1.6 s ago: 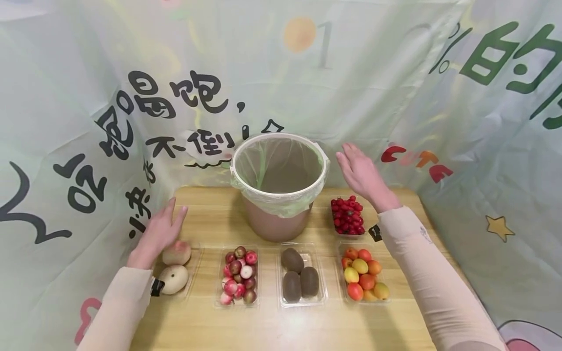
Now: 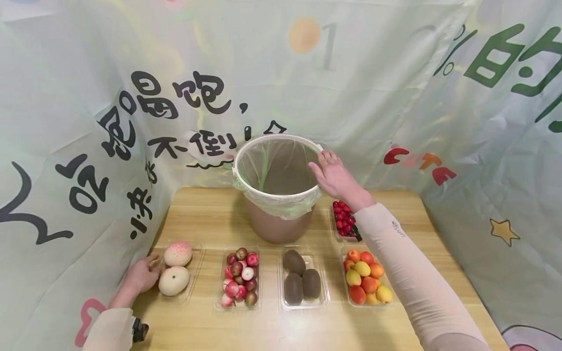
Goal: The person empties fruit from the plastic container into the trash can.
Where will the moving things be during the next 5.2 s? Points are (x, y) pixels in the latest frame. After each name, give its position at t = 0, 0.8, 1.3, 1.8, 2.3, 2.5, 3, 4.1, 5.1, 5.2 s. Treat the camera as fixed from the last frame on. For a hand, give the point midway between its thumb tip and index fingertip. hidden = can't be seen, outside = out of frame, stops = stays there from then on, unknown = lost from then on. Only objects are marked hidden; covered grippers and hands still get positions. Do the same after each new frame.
clear plastic container: (177, 270) (177, 270) (181, 259) (185, 227) (191, 191) (197, 177) (220, 157) (258, 139) (263, 137) (263, 138)
pink blushed peach: (177, 254) (177, 254) (180, 244) (182, 211) (186, 174) (193, 160) (216, 141) (248, 129) (254, 128) (254, 128)
pale peach with pink tip: (174, 281) (174, 281) (181, 267) (188, 235) (194, 198) (202, 183) (226, 162) (262, 155) stops
left hand: (160, 262) (163, 270) (166, 262) (171, 232) (177, 193) (185, 179) (207, 156) (240, 142) (244, 134) (244, 134)

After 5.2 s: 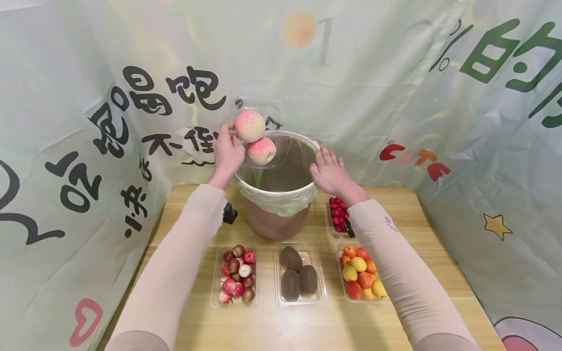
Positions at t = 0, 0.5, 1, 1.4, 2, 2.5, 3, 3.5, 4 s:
clear plastic container: (258, 135) (258, 133) (258, 131) (258, 131) (256, 125) (248, 111) (247, 116) (246, 118) (228, 118)
pink blushed peach: (249, 125) (249, 125) (250, 125) (250, 125) (248, 121) (264, 189) stops
pale peach with pink tip: (261, 150) (261, 149) (260, 148) (260, 147) (260, 142) (279, 182) hidden hidden hidden
left hand: (240, 131) (240, 128) (240, 126) (240, 125) (239, 120) (231, 116) (229, 117) (228, 117) (215, 120)

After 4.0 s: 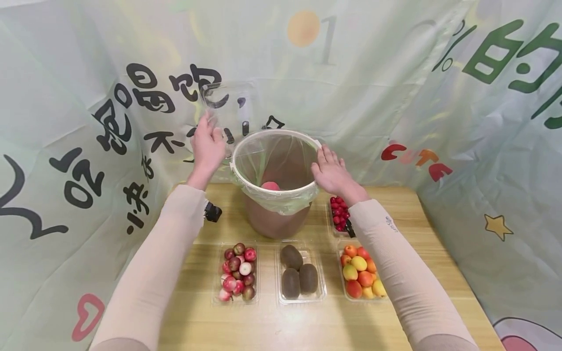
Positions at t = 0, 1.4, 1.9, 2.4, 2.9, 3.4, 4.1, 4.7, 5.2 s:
clear plastic container: (231, 116) (190, 180) (190, 208) (189, 236) (183, 257) (182, 268) stops
left hand: (217, 118) (176, 178) (174, 204) (175, 233) (169, 255) (168, 262) (170, 259) (166, 244) (210, 247)

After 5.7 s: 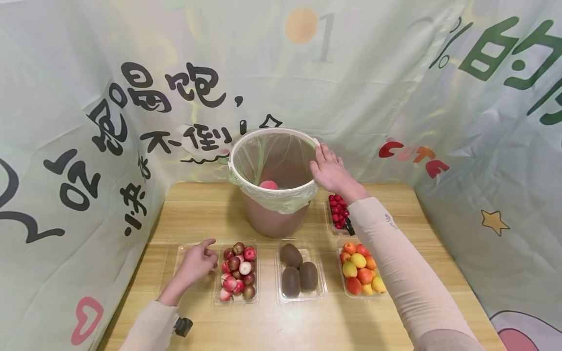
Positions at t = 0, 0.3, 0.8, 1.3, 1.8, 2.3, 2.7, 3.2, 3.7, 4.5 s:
clear plastic container: (238, 273) (238, 273) (238, 273) (237, 273) (240, 272) (241, 267) (239, 261) (231, 245) (227, 236) (222, 225)
bunch of small red plums: (238, 271) (238, 271) (238, 271) (238, 272) (241, 271) (242, 265) (239, 259) (232, 243) (228, 233) (223, 221)
left hand: (219, 250) (219, 251) (218, 254) (219, 262) (227, 271) (228, 265) (225, 257) (216, 242) (213, 231) (207, 217)

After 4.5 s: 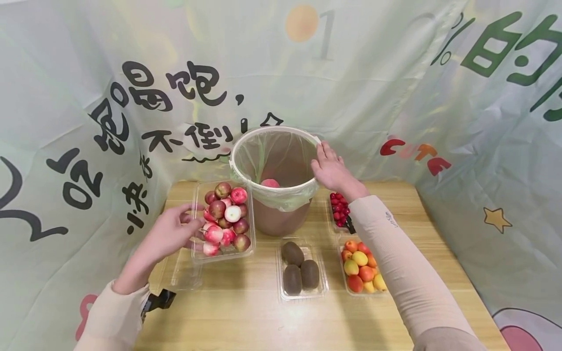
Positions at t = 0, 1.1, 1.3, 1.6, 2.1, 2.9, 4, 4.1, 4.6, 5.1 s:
clear plastic container: (223, 223) (252, 158) (259, 151) (262, 146) (263, 145) (266, 140) (265, 134) (265, 134) (264, 130) (262, 130)
bunch of small red plums: (225, 219) (250, 156) (254, 150) (259, 145) (261, 145) (265, 142) (264, 137) (264, 137) (264, 143) (259, 148)
left hand: (209, 215) (234, 156) (241, 152) (244, 150) (249, 144) (249, 134) (248, 129) (248, 129) (245, 127) (243, 126)

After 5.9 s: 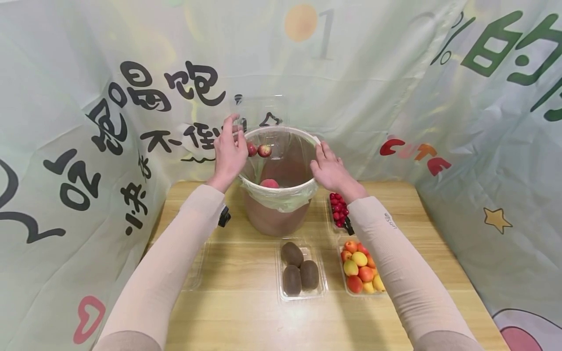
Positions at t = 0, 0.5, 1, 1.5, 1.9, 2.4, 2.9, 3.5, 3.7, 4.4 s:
clear plastic container: (262, 128) (260, 128) (260, 130) (254, 128) (247, 132) (240, 142) (234, 156) (229, 183) (230, 195) (233, 229)
bunch of small red plums: (258, 150) (260, 182) hidden hidden hidden hidden hidden hidden hidden hidden
left hand: (245, 122) (243, 122) (243, 124) (238, 127) (229, 131) (223, 141) (216, 155) (214, 179) (216, 188) (222, 223)

